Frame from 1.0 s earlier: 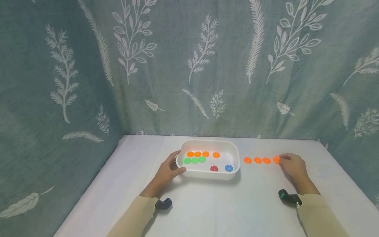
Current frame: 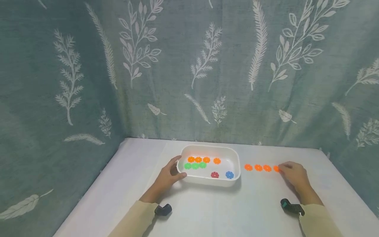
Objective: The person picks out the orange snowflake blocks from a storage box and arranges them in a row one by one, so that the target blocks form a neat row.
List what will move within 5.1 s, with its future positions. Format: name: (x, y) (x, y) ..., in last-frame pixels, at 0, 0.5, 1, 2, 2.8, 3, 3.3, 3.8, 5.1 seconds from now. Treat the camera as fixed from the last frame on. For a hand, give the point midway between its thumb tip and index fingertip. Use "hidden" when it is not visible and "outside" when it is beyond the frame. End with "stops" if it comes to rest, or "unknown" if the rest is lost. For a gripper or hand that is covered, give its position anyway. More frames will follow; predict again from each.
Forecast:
right hand: (276, 167) (265, 158) (241, 151) (209, 155) (211, 159) (211, 161) (210, 162) (210, 167) (216, 158)

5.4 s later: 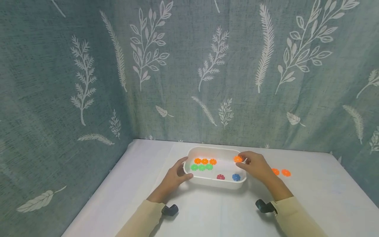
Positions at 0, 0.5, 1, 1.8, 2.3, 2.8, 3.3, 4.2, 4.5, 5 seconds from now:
orange snowflake block: (238, 159) (254, 162) (266, 164) (285, 168) (294, 170) (297, 172) (297, 174) hidden hidden (298, 175)
right hand: (232, 160) (248, 163) (259, 166) (277, 168) (287, 171) (291, 173) (292, 174) (284, 169) (271, 165) (246, 156)

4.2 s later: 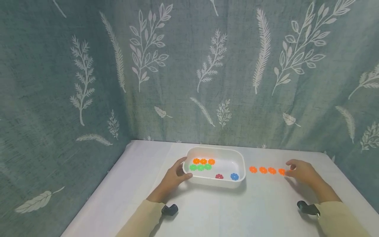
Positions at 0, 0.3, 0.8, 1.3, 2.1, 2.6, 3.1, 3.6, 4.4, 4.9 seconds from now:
orange snowflake block: (211, 161) (211, 161) (211, 161) (211, 161) (211, 161) (211, 162) (213, 168) (214, 168) (213, 165) (221, 158)
right hand: (281, 169) (268, 164) (244, 155) (225, 152) (208, 159) (207, 166) (210, 169) (210, 168) (209, 164) (217, 158)

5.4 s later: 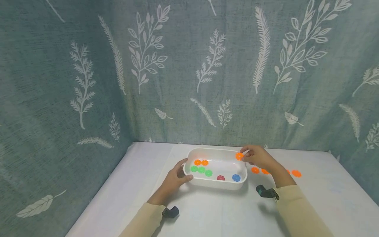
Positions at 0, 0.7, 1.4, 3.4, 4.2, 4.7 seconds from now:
orange snowflake block: (239, 156) (262, 162) (282, 165) (307, 173) stops
right hand: (235, 156) (258, 162) (277, 165) (304, 174) (303, 173) (293, 166)

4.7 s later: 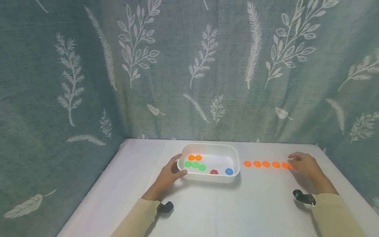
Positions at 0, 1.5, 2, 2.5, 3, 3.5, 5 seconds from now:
orange snowflake block: (198, 158) (198, 158) (198, 158) (198, 158) (200, 160) (202, 163) (207, 157)
right hand: (283, 160) (207, 147) (197, 151) (196, 157) (198, 162) (197, 162) (202, 157)

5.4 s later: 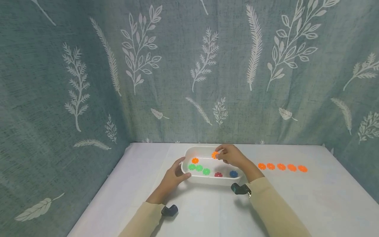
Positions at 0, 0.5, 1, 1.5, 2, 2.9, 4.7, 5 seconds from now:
orange snowflake block: (215, 155) (223, 153) (236, 154) (249, 155) (260, 157) (283, 161) (313, 167) (313, 168)
right hand: (210, 154) (218, 152) (231, 152) (243, 154) (256, 157) (279, 161) (312, 167) (312, 168)

